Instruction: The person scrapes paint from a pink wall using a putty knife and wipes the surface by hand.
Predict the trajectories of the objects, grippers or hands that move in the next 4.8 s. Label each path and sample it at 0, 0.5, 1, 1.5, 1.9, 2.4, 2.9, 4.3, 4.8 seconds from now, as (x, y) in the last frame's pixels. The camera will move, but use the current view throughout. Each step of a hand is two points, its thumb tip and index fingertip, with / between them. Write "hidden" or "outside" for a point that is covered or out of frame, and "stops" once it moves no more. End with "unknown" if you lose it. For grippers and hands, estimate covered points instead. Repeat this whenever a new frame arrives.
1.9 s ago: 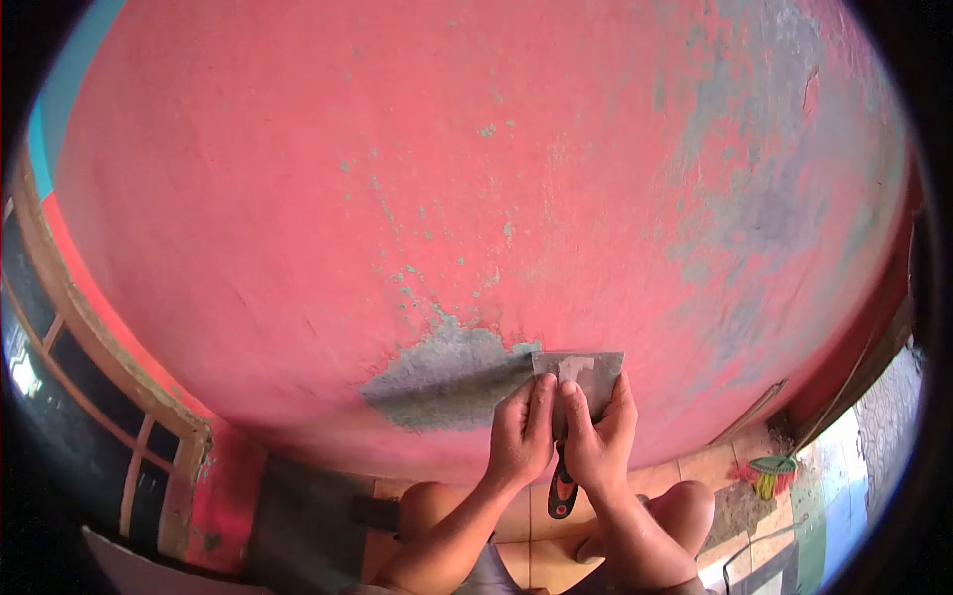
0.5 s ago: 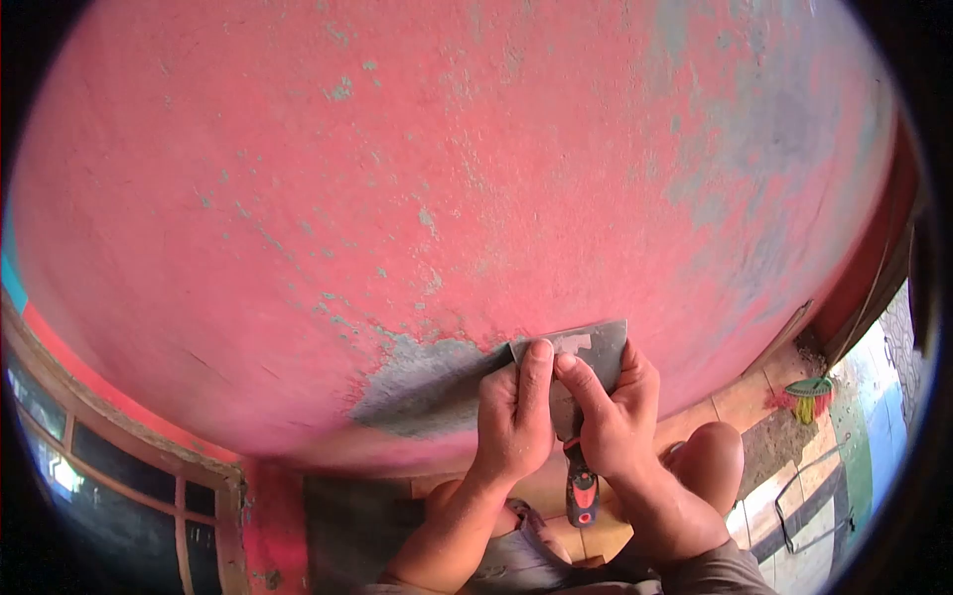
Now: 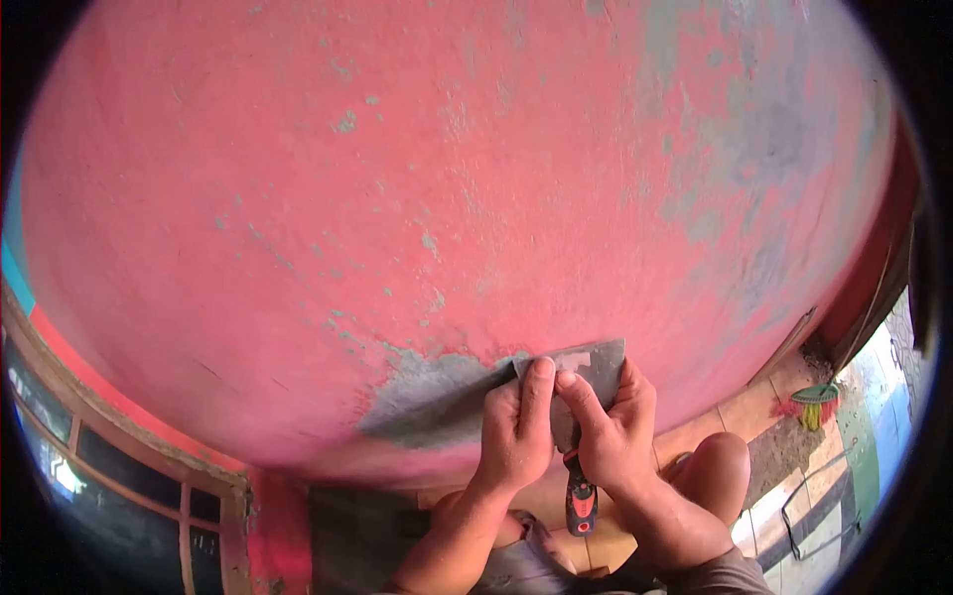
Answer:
putty knife with black and orange handle: (572, 412) (570, 413) (564, 419) (554, 411) (551, 417) (544, 429) (527, 410) (544, 419) (544, 420)
left hand: (536, 357)/(566, 389) (532, 357)/(562, 392) (524, 359)/(552, 395) (515, 357)/(548, 397) (506, 357)/(544, 396) (503, 368)/(540, 399) (484, 355)/(517, 398) (502, 372)/(540, 398) (501, 366)/(535, 402)
right hand: (566, 370)/(568, 366) (565, 371)/(566, 369) (557, 375)/(560, 371) (548, 376)/(551, 372) (542, 377)/(547, 371) (535, 383)/(541, 374) (521, 375)/(526, 370) (536, 379)/(541, 375) (536, 378)/(541, 373)

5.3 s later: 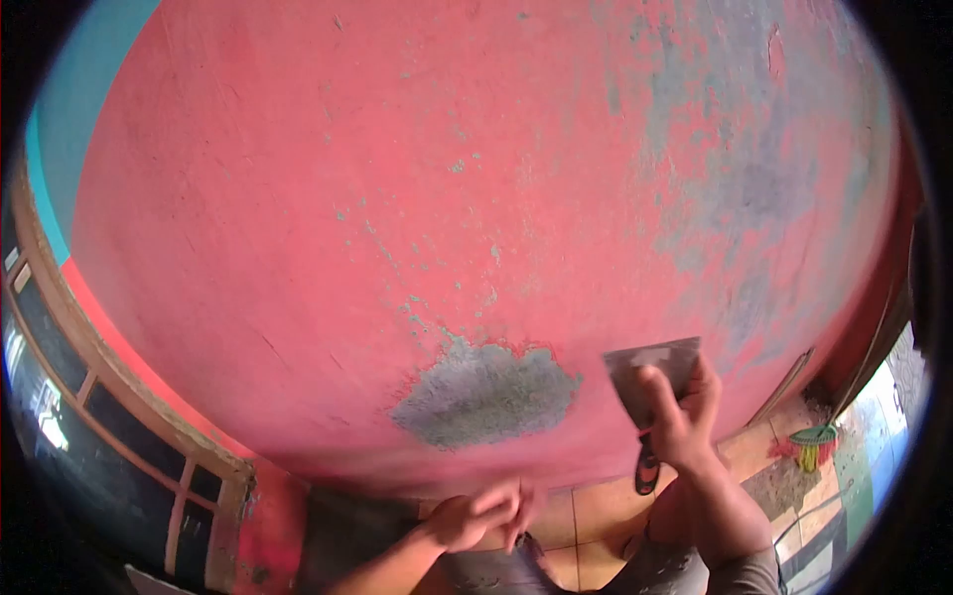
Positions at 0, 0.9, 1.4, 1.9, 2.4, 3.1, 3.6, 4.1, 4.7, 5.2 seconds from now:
putty knife with black and orange handle: (652, 402) (679, 426) (645, 428) (668, 412) (682, 414) (654, 435) (600, 400) (587, 400) (583, 402) (578, 404)
left hand: (509, 497)/(535, 519) (497, 553)/(503, 559) (500, 542)/(504, 488) (593, 431)/(601, 391) (482, 336)/(396, 276) (621, 424)/(616, 408) (566, 373)/(595, 384) (550, 360)/(579, 384) (552, 355)/(576, 387) (547, 358)/(578, 379)
right hand: (651, 367)/(653, 359) (679, 402)/(684, 393) (643, 402)/(648, 395) (676, 387)/(678, 382) (690, 387)/(691, 381) (656, 398)/(654, 397) (598, 361)/(597, 361) (584, 363)/(584, 363) (580, 366)/(580, 367) (577, 365)/(576, 362)

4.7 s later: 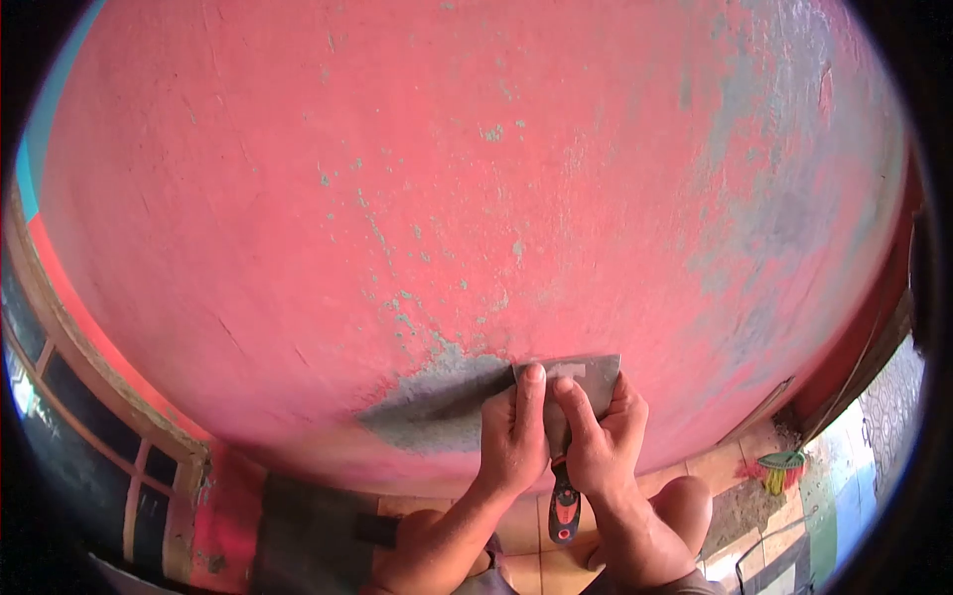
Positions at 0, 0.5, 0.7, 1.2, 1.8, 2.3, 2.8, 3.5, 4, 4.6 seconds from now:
left hand: (534, 372)/(557, 408) (528, 375)/(559, 399) (528, 372)/(553, 409) (537, 371)/(554, 405) (559, 372)/(589, 399) (561, 367)/(585, 400) (566, 362)/(590, 395) (561, 363)/(584, 397) (556, 379)/(579, 407) (556, 374)/(579, 404)
right hand: (566, 387)/(564, 386) (563, 386)/(560, 381) (563, 390)/(561, 384) (566, 386)/(565, 383) (585, 388)/(581, 387) (589, 379)/(585, 376) (592, 378)/(586, 378) (589, 382)/(585, 380) stops

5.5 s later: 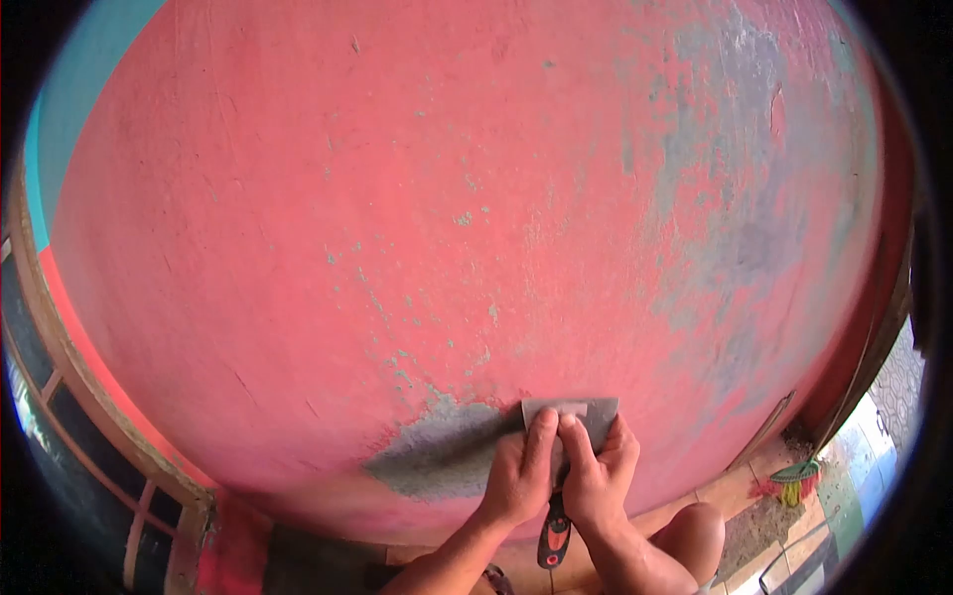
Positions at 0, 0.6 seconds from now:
putty knife with black and orange handle: (564, 461) (615, 469)
left hand: (542, 414)/(564, 440) (553, 476)/(550, 489)
right hand: (571, 417)/(569, 415) (623, 437)/(620, 435)

